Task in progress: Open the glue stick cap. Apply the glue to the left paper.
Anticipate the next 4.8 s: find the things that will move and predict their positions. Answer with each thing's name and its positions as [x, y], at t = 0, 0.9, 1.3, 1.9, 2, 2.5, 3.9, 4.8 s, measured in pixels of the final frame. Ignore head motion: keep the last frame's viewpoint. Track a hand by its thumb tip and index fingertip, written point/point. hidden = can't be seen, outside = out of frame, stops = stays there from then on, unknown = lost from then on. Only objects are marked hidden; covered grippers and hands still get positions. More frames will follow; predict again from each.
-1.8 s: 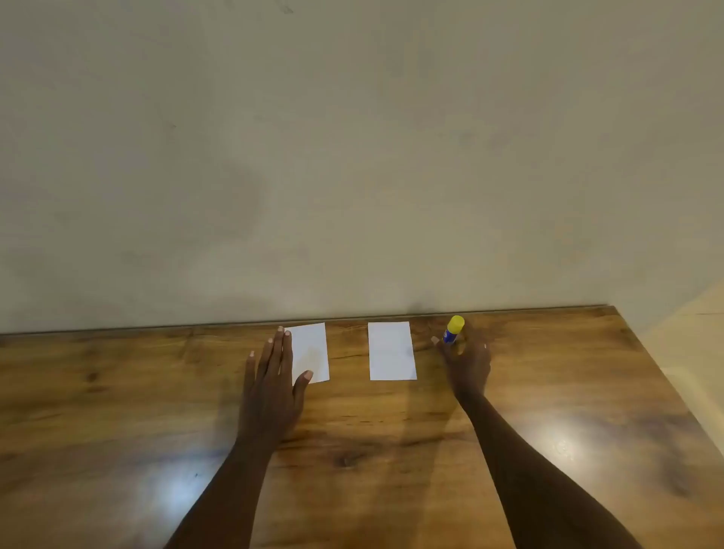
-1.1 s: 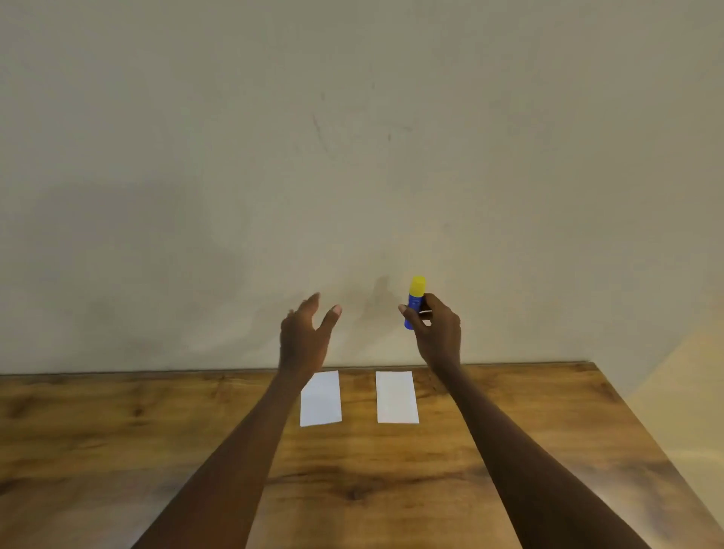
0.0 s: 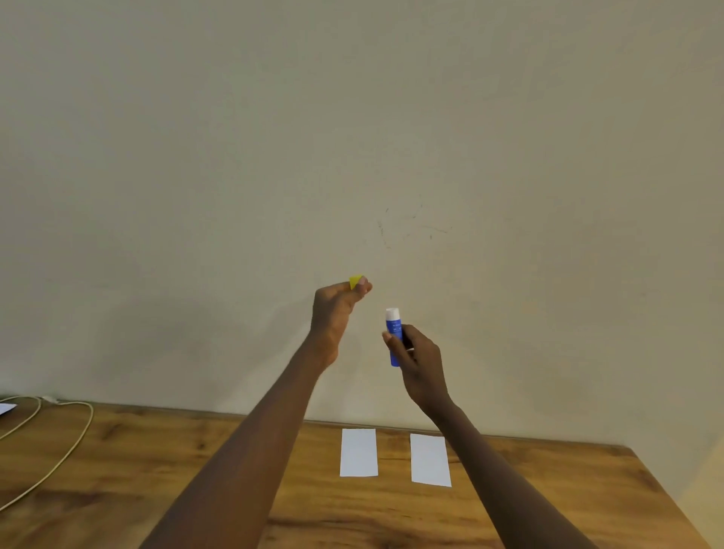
blue glue stick: [394, 335] [382, 305] [389, 304] [397, 300] [399, 302] stops
yellow glue stick cap: [356, 281] [367, 304] [366, 300] [379, 293] [378, 295] [381, 299] stops
left hand: [367, 282]/[370, 284] [385, 303]/[386, 300] [389, 296]/[396, 295] [399, 291]/[405, 292] [399, 292]/[405, 294] [401, 295]/[406, 295] [403, 299]/[408, 299] [404, 298]/[410, 300]
right hand: [386, 335]/[389, 346] [381, 318]/[399, 286] [395, 322]/[386, 317] [412, 318]/[389, 327] [416, 317]/[389, 328] [406, 320]/[394, 322] [413, 326]/[393, 334] [404, 328]/[389, 331]

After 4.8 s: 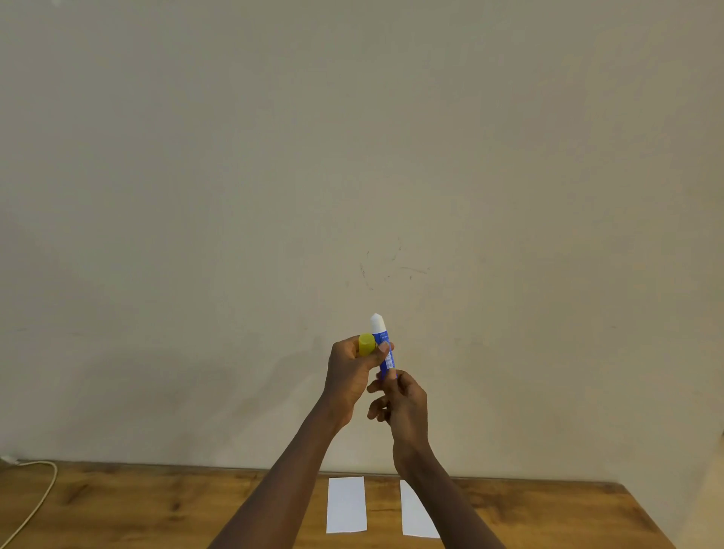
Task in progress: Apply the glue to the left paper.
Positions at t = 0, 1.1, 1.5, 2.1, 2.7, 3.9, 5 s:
blue glue stick: [385, 348] [382, 351] [382, 350] [379, 345] [367, 391] [365, 546] [364, 525]
yellow glue stick cap: [366, 343] [365, 344] [364, 344] [362, 347] [353, 393] [313, 535] outside
white paper sheet: [346, 505] [346, 505] [346, 505] [346, 505] [346, 505] [346, 535] [347, 542]
left hand: [385, 341]/[391, 342] [384, 342]/[389, 342] [384, 342]/[387, 341] [381, 346]/[386, 347] [368, 394]/[370, 395] [326, 544]/[311, 519] outside/[304, 518]
right hand: [386, 371]/[372, 374] [391, 371]/[372, 375] [390, 370]/[370, 374] [379, 371]/[376, 362] [359, 409]/[372, 392] outside/[363, 541] [358, 520]/[356, 508]

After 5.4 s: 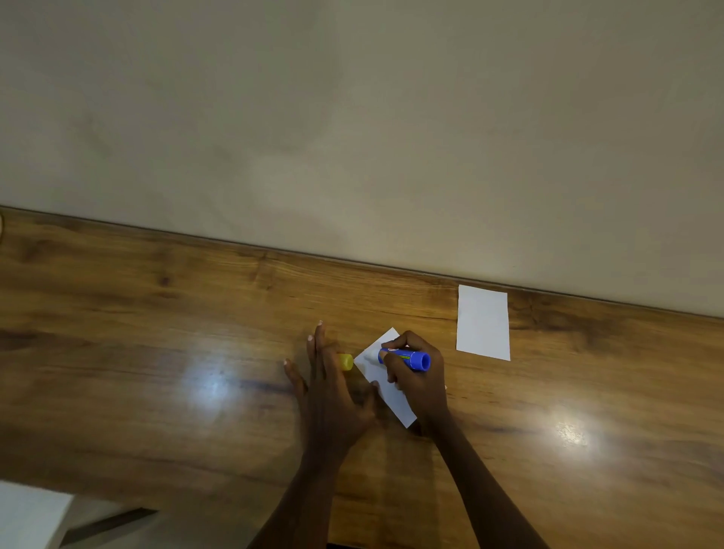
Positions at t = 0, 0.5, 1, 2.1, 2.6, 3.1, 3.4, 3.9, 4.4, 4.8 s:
blue glue stick: [406, 359] [393, 362] [426, 337] [407, 352] [395, 353] [445, 336] [438, 347] [407, 357] [407, 346] [389, 354]
white paper sheet: [391, 379] [391, 379] [391, 379] [382, 365] [388, 368] [403, 365] [399, 363] [392, 363] [392, 368] [394, 369]
right hand: [383, 355]/[386, 351] [371, 359]/[371, 357] [401, 331]/[407, 328] [380, 350]/[386, 339] [373, 351]/[380, 348] [425, 333]/[433, 333] [418, 344]/[431, 328] [408, 373]/[384, 337] [379, 348]/[375, 331] [367, 354]/[373, 349]

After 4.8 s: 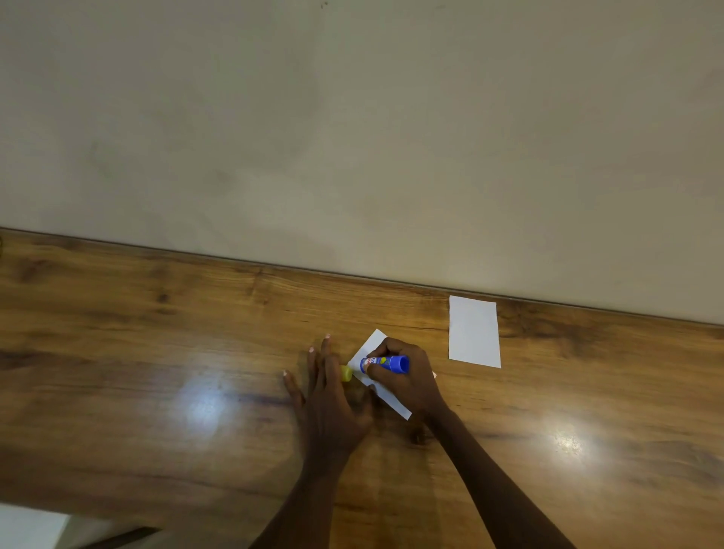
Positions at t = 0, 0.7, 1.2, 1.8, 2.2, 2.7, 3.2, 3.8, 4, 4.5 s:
blue glue stick: [385, 364] [410, 334] [395, 377] [406, 360] [380, 367] [423, 340] [441, 350] [412, 371] [416, 370] [444, 365]
white paper sheet: [385, 384] [385, 384] [383, 364] [382, 377] [396, 352] [390, 378] stops
right hand: [363, 365]/[369, 360] [391, 330]/[401, 329] [374, 394]/[383, 358] [383, 366]/[388, 342] [366, 369]/[365, 363] [407, 341]/[408, 337] [419, 349]/[429, 326] [382, 384]/[400, 352] [382, 384]/[403, 351] [410, 377]/[434, 348]

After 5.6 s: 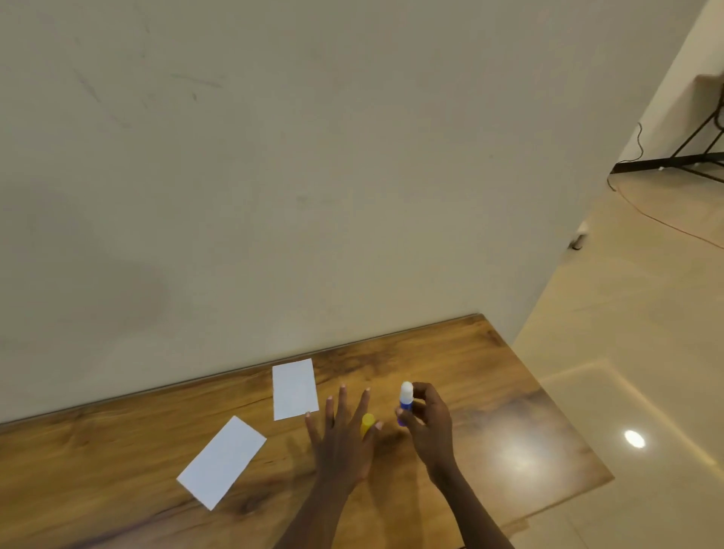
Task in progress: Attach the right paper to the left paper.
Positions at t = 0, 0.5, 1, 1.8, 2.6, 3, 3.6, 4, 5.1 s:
white paper sheet: [222, 462] [222, 462] [222, 462] [222, 462] [206, 461] [212, 471] hidden hidden hidden
white paper sheet: [295, 389] [295, 389] [295, 389] [302, 370] [246, 450] [241, 432] [227, 461] [222, 461] [216, 453]
left hand: [381, 416]/[364, 383] [382, 435]/[355, 392] [281, 403]/[276, 382] [245, 403]/[249, 387] [195, 479]/[198, 451] [177, 478]/[173, 447] [175, 485]/[167, 466] [181, 484]/[167, 468] [187, 480]/[170, 462]
right hand: [397, 409]/[401, 390] [407, 432]/[409, 398] [298, 397]/[316, 366] [306, 363]/[312, 359] [243, 422]/[238, 426] [239, 409]/[239, 412] [212, 442]/[209, 444] [210, 442]/[207, 444] [195, 481]/[189, 460]

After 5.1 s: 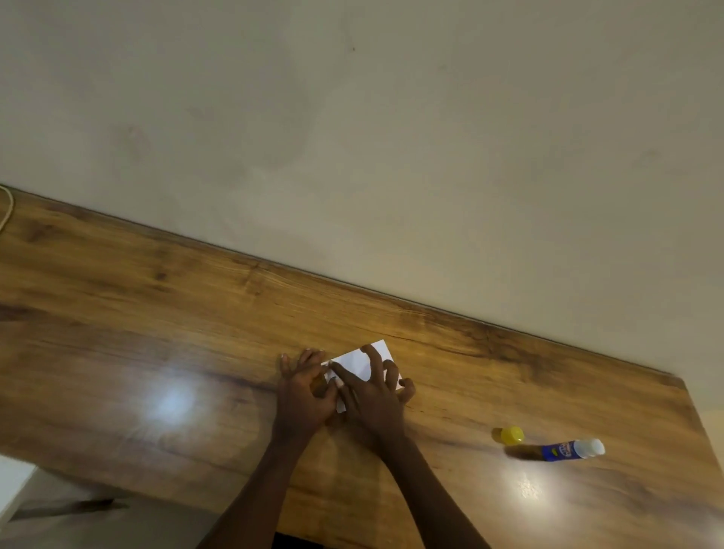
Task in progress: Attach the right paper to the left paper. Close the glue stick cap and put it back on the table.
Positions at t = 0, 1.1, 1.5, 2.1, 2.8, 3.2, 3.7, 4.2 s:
white paper sheet: [362, 369] [363, 374] [359, 365] [367, 388] [405, 341] [408, 346] stops
left hand: [332, 377]/[321, 352] [323, 379]/[324, 363] [325, 384]/[328, 360] [325, 366]/[318, 349] [325, 373]/[320, 354] [334, 373]/[322, 352] [509, 445]/[479, 381] [511, 434]/[511, 407]
right hand: [338, 382]/[335, 359] [330, 456]/[333, 432] [335, 385]/[331, 362] [374, 353]/[359, 355] [429, 340]/[430, 339] [453, 349]/[453, 338] [719, 438]/[676, 416] [544, 448]/[551, 435]

